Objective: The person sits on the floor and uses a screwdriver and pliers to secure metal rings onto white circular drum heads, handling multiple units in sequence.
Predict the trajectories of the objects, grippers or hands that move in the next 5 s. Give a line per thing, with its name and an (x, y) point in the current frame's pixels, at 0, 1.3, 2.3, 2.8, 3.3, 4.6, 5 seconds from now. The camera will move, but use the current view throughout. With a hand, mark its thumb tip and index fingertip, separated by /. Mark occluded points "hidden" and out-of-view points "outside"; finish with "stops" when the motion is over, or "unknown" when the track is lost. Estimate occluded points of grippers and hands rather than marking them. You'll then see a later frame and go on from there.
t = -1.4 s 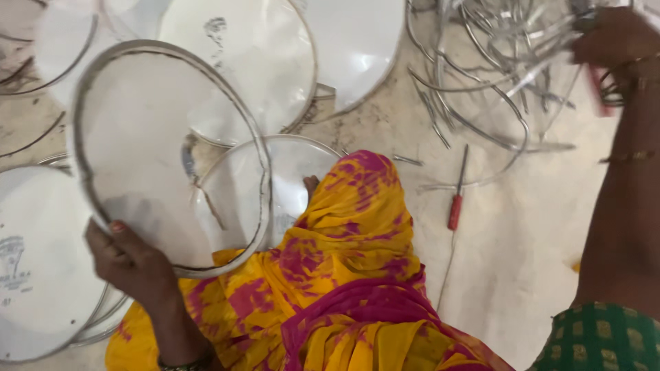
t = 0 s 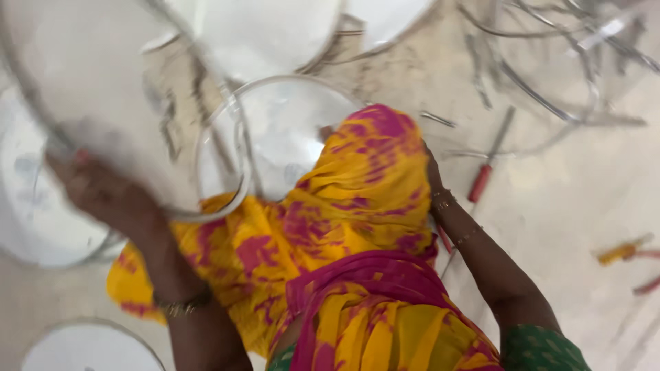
torn translucent drum head with metal rim: (119, 98) (147, 96) (132, 70) (144, 103) (163, 162) (167, 178) (164, 180)
green and orange screwdriver: hidden (386, 112) (279, 13) (202, 14) (221, 16) (168, 129) (161, 127)
left hand: (76, 166)/(47, 153) (134, 161)/(98, 161) (242, 128)/(175, 105) (216, 157)/(123, 131) (109, 134)/(102, 129) (144, 167)/(129, 157) (142, 166)/(129, 157)
right hand: (383, 169)/(381, 143) (363, 158)/(366, 142) (296, 48)/(289, 46) (198, 45)/(208, 22) (203, 50)/(227, 45) (200, 133)/(162, 119) (190, 129)/(160, 117)

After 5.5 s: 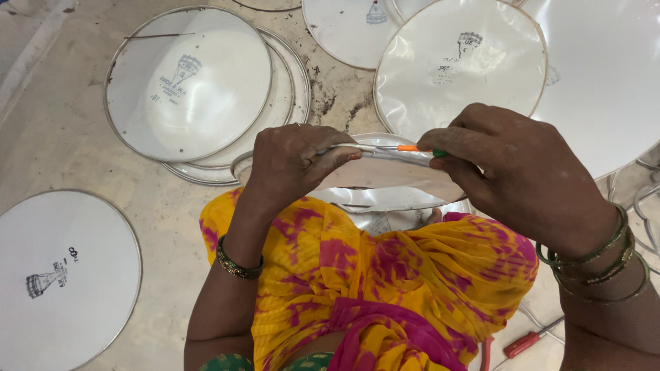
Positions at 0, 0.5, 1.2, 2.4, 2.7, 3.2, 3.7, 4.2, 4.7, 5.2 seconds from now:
torn translucent drum head with metal rim: (356, 173) (347, 167) (344, 155) (352, 180) (355, 186) (355, 184) (353, 201) (366, 204) (353, 196) (351, 195)
green and orange screwdriver: (420, 149) (395, 138) (379, 127) (411, 155) (416, 161) (414, 162) (396, 182) (418, 171) (444, 158) (422, 176)
left hand: (360, 156)/(352, 144) (353, 135)/(342, 132) (347, 113)/(338, 111) (355, 158)/(347, 152) (358, 167)/(347, 160) (357, 167)/(347, 159) (351, 188)/(343, 180) (363, 197)/(360, 183) (348, 180)/(338, 172) (345, 182)/(337, 173)
right hand: (439, 165)/(426, 139) (412, 159)/(400, 138) (377, 146)/(377, 127) (417, 165)/(409, 149) (427, 170)/(413, 152) (422, 172)/(410, 155) (400, 186)/(404, 197) (359, 198)/(353, 205) (437, 176)/(431, 146) (417, 193)/(413, 165)

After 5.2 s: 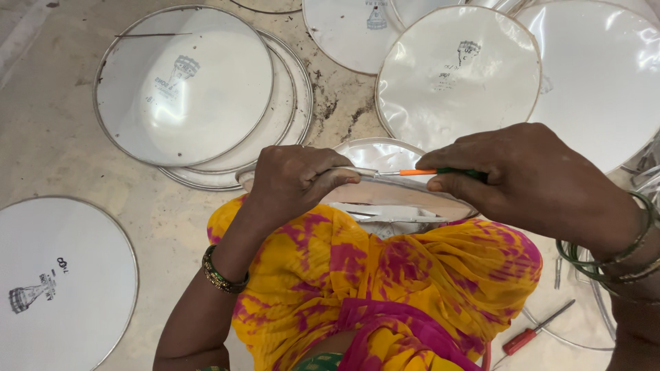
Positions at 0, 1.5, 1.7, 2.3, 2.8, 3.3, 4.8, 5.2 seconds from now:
torn translucent drum head with metal rim: (361, 192) (347, 150) (348, 148) (359, 204) (360, 217) (359, 215) (333, 165) (338, 179)
green and orange screwdriver: (433, 172) (368, 116) (364, 108) (430, 182) (404, 216) (398, 212) (322, 135) (359, 138)
left hand: (355, 178)/(347, 170) (335, 108)/(330, 100) (335, 99)/(331, 94) (339, 191)/(340, 182) (338, 212)/(340, 202) (337, 213)/(339, 202) (302, 129)/(301, 124) (309, 153)/(311, 148)
right hand: (428, 189)/(423, 162) (366, 127)/(373, 109) (355, 131)/(362, 103) (436, 201)/(428, 171) (423, 237)/(405, 205) (417, 233)/(402, 202) (324, 165)/(322, 135) (356, 147)/(364, 138)

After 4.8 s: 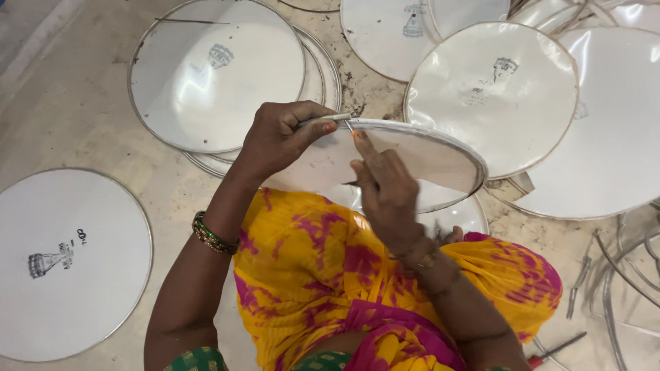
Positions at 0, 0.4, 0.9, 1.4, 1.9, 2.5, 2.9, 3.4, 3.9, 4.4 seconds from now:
torn translucent drum head with metal rim: (361, 165) (365, 179) (362, 199) (367, 188) (366, 150) (358, 142) (362, 143) (415, 59) (364, 124) (335, 135)
green and orange screwdriver: (355, 134) (391, 143) (371, 173) (380, 161) (381, 106) (348, 107) (355, 110) (427, 121) (453, 185) (592, 280)
left hand: (334, 125)/(333, 120) (340, 150)/(341, 145) (344, 184)/(345, 170) (351, 170)/(350, 161) (352, 109)/(342, 104) (336, 95)/(332, 88) (341, 89)/(337, 77) (412, 138)/(405, 102) (351, 77)/(309, 51) (312, 106)/(296, 70)
right hand: (352, 164)/(356, 134) (392, 150)/(400, 141) (391, 177)/(413, 194) (397, 163)/(412, 184) (378, 110)/(401, 103) (348, 116)/(360, 116) (353, 112)/(364, 112) (426, 125)/(429, 122) (439, 190)/(437, 184) (565, 280)/(568, 279)

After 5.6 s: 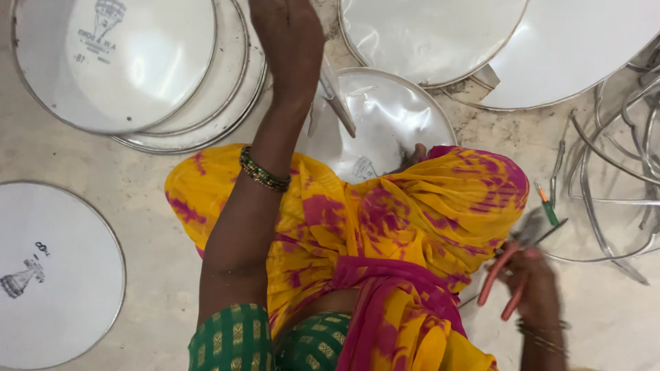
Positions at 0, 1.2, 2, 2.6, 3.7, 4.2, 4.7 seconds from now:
torn translucent drum head with metal rim: (322, 67) (290, 45) hidden hidden (303, 65) (323, 55) (287, 28)
red-handled pliers: (519, 256) (348, 190) (342, 191) (346, 186) (335, 185) (339, 161) (328, 195)
left hand: outside (287, 32)/outside (291, 35)/outside (291, 31)/outside (272, 22)/outside outside outside
right hand: (517, 253)/(509, 243) (378, 225)/(372, 222) (369, 229)/(360, 226) (365, 221)/(351, 201) (342, 213)/(310, 175) (343, 179)/(328, 168) (326, 232)/(302, 203)

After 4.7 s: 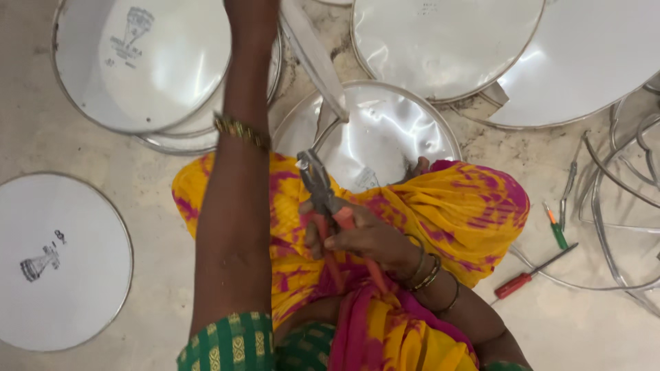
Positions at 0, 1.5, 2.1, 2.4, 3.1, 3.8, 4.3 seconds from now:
torn translucent drum head with metal rim: (304, 46) (309, 22) (298, 29) (310, 47) (293, 9) (290, 19) (291, 16)
red-handled pliers: (332, 211) (333, 193) (327, 154) (328, 155) (321, 151) (305, 135) (306, 123)
curved metal rim strip: (318, 139) (307, 155) (273, 127) (286, 153) (303, 175) (187, 120) (195, 97)
right hand: (328, 247)/(306, 216) (332, 220)/(312, 196) (317, 164)/(298, 141) (319, 167)/(305, 164) (309, 176)/(303, 162) (295, 137)/(282, 138) (295, 127)/(281, 123)

